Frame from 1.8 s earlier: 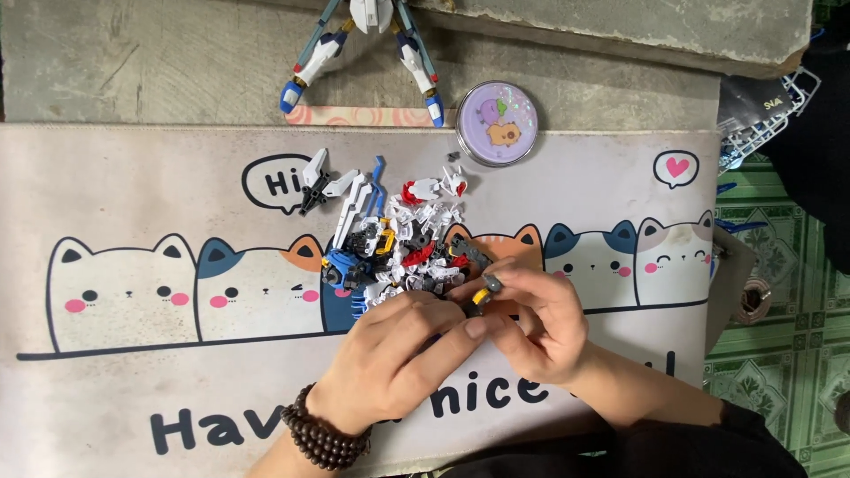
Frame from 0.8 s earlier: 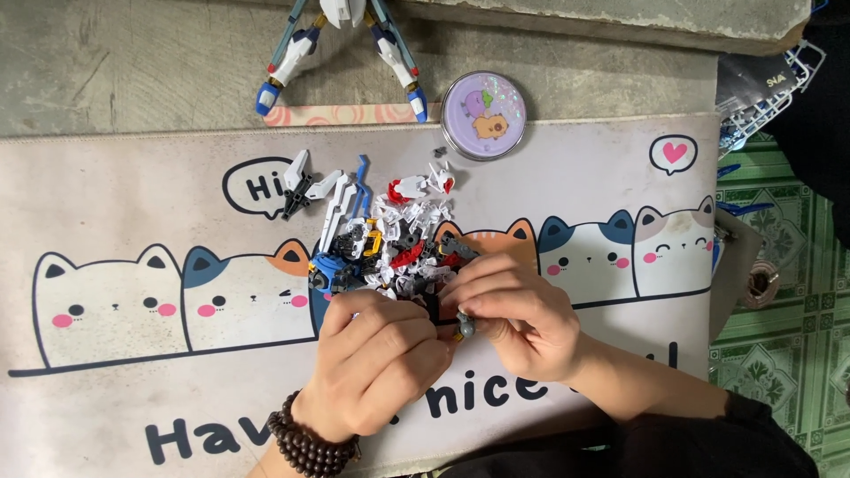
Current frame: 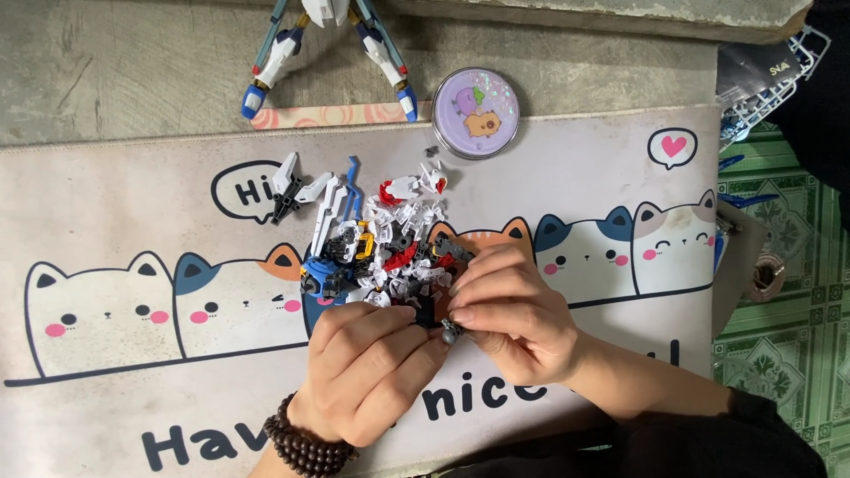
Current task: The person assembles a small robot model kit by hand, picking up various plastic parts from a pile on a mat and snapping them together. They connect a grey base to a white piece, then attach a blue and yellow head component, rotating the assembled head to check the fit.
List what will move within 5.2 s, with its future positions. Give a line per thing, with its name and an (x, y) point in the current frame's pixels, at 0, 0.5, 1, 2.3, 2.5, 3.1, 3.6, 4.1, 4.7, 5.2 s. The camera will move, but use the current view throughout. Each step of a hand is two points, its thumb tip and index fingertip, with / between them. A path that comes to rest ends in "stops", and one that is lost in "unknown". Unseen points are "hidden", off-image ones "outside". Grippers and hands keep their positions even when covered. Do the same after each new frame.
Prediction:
long grey part with yellow joint: (449, 331) (448, 315) (441, 299) (390, 328) (393, 355) (287, 265) (298, 224) (279, 251) (272, 263) (279, 257)
left hand: (439, 353)/(441, 341) (448, 327)/(430, 331) (445, 313)/(420, 304) (387, 310)/(382, 290) (384, 328)/(387, 302) (334, 225)/(343, 191) (364, 225)/(336, 223) (365, 244)/(331, 242) (375, 256)/(334, 254) (373, 244)/(329, 238)
right hand: (460, 328)/(461, 321) (456, 330)/(445, 300) (458, 323)/(445, 284) (404, 333)/(405, 299) (410, 347)/(397, 329) (303, 268)/(294, 205) (328, 155)/(325, 163) (310, 149)/(301, 168) (298, 178)/(284, 191) (304, 174)/(287, 172)

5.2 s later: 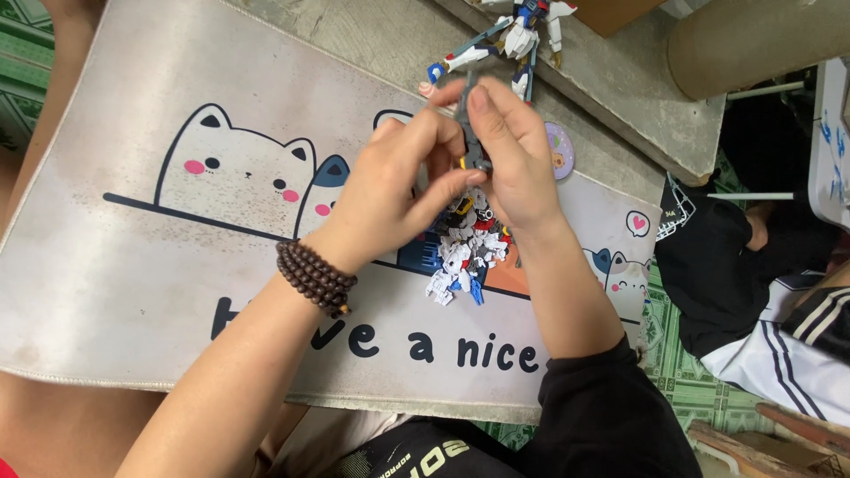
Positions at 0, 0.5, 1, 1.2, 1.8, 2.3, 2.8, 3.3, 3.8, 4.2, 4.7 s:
long grey part with yellow joint: (471, 133) (478, 136) (452, 166) (443, 162) stops
dark grey part with white fins: hidden (425, 145) (428, 82) (433, 88) (435, 103) (424, 100) (427, 110) (437, 122) (440, 96) (457, 94) (452, 92)
left hand: (480, 177)/(457, 157) (408, 168)/(404, 133) (403, 89)/(404, 80) (411, 92)/(412, 83) (434, 113)/(420, 107) (431, 108)/(416, 88) (427, 118)/(423, 102) (444, 131)/(443, 114) (421, 109)/(434, 60) (431, 127)/(443, 85) (438, 127)/(441, 91)
right hand: (478, 100)/(442, 102) (467, 142)/(478, 128) (473, 146)/(463, 143) (468, 122)/(471, 81) (465, 100)/(455, 112) (444, 123)/(430, 118) (446, 116)/(434, 133) (451, 124)/(442, 146) (471, 110)/(444, 108) (454, 99)/(446, 100) (467, 98)/(464, 83)

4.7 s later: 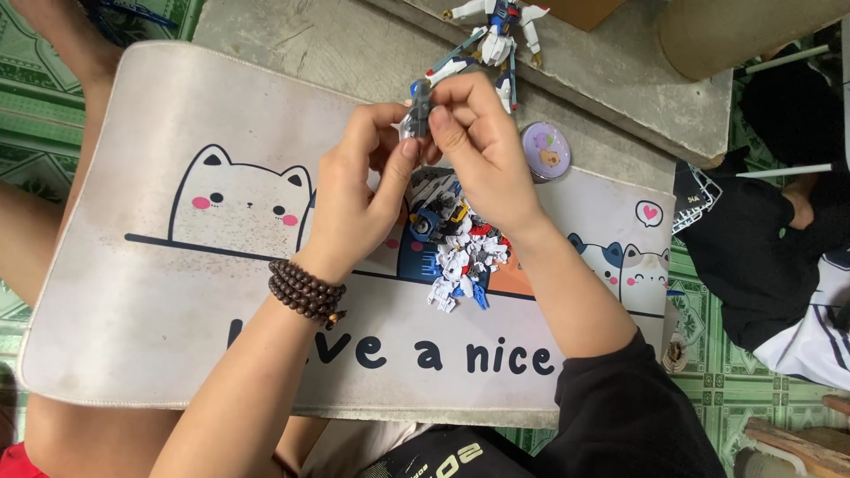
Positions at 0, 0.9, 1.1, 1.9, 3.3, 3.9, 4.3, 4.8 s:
long grey part with yellow joint: (425, 177) (425, 177) (425, 177) (425, 177) (425, 177) (425, 177) (412, 169) (412, 140)
dark grey part with white fins: (417, 114) (427, 123) (428, 124) (417, 124) (412, 130) (387, 149) (390, 162) (390, 162)
left hand: (411, 147)/(409, 115) (410, 152)/(423, 169) (409, 150)/(423, 172) (395, 144)/(390, 137) (395, 135)/(393, 137) (366, 135)/(370, 131) (380, 143)/(382, 133) (404, 153)/(394, 105)
right hand: (434, 118)/(430, 103) (433, 131)/(429, 107) (434, 132)/(434, 107) (443, 129)/(435, 112) (430, 133)/(423, 103) (431, 167)/(425, 163) (431, 166)/(421, 153) (429, 130)/(424, 117)

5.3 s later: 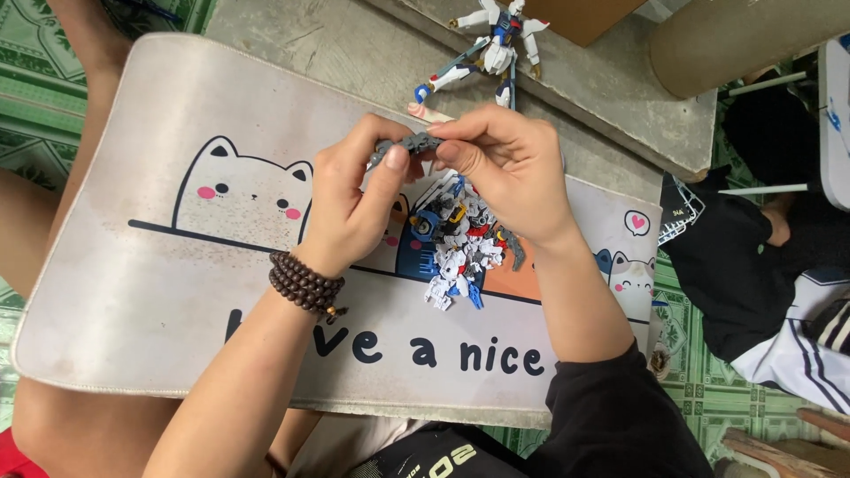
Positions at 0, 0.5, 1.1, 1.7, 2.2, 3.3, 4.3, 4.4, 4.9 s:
long grey part with yellow joint: (409, 146) (414, 141) (416, 136) (400, 141) (398, 133) hidden (410, 201) stops
blue and yellow robot head component: (425, 224) (425, 224) (425, 224) (425, 224) (425, 224) (425, 224) (428, 148) stops
left hand: (394, 147)/(419, 148) (377, 122)/(413, 158) (387, 128)/(424, 163) (365, 106)/(393, 156) (372, 110)/(388, 110) (422, 193)/(434, 178) (410, 158)/(415, 118) (409, 154)/(414, 119) (413, 159)/(418, 130)
right hand: (439, 145)/(434, 134) (449, 135)/(434, 132) (428, 143)/(414, 130) (430, 148)/(414, 160) (472, 331)/(453, 338) (471, 246)/(450, 226) (427, 183)/(434, 128) (429, 179)/(436, 124) (430, 182)/(452, 142)

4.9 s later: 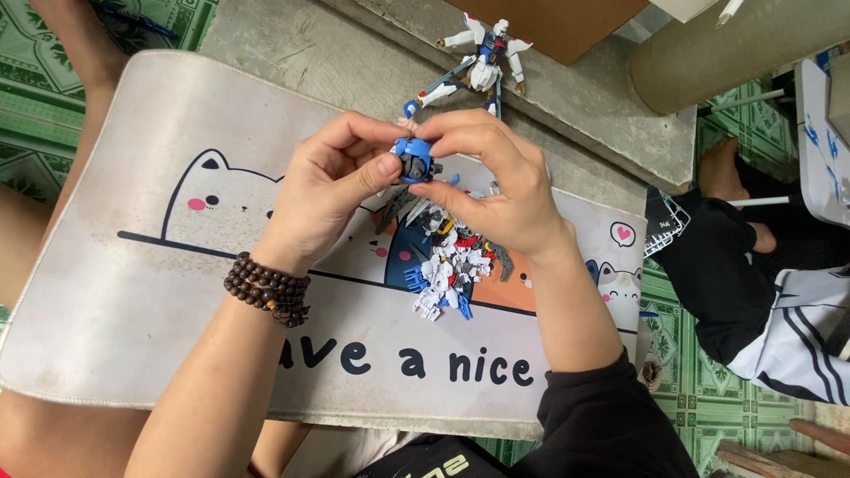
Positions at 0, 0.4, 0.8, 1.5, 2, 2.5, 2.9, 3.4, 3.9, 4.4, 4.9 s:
blue and yellow robot head component: (414, 159) (416, 154) (416, 150) (410, 144) (414, 149) (418, 149) (426, 154) (432, 154) (430, 154) (420, 160) (409, 163)
left hand: (395, 167)/(401, 139) (389, 164)/(399, 129) (396, 172)/(395, 129) (401, 173)/(395, 118) (397, 170)/(391, 130) (405, 169)/(390, 143) (393, 169)/(393, 154) (401, 181)/(405, 142) (403, 188)/(415, 147) (405, 189)/(412, 144) (401, 191)/(402, 141)
right hand: (412, 190)/(434, 150) (417, 182)/(425, 131) (422, 176)/(429, 141) (409, 185)/(424, 143) (420, 177)/(430, 141) (423, 170)/(420, 126) (441, 160)/(424, 125) (449, 152)/(425, 125) (445, 145)/(408, 122) (430, 155)/(406, 125) (416, 162)/(400, 119)

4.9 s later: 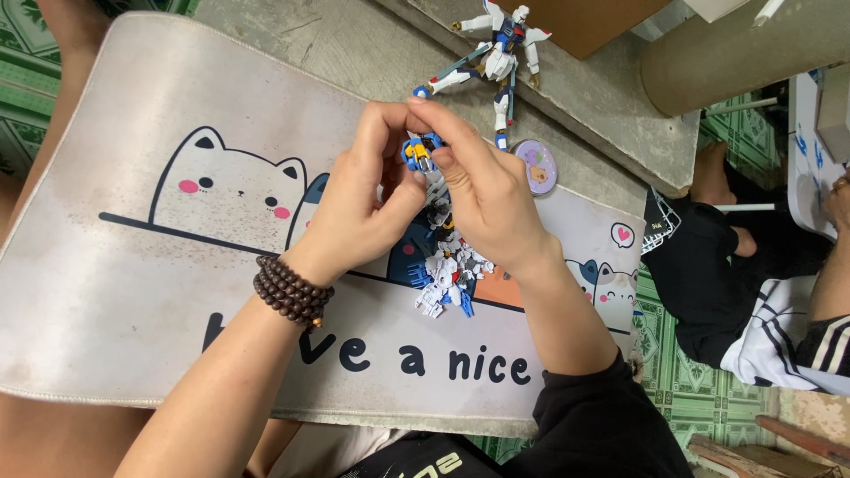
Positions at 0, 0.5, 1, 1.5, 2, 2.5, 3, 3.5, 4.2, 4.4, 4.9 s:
left hand: (413, 182)/(418, 129) (405, 182)/(414, 128) (404, 179)/(404, 121) (395, 177)/(412, 125) (403, 169)/(433, 129) (409, 169)/(426, 124) (406, 178)/(425, 137) stops
right hand: (433, 152)/(420, 105) (432, 156)/(414, 105) (427, 159)/(407, 106) (429, 153)/(415, 108) (477, 129)/(444, 102) (446, 174)/(438, 124) (453, 164)/(439, 135) (444, 180)/(435, 140) (441, 171)/(432, 135) (441, 171)/(429, 137) (448, 185)/(438, 138)

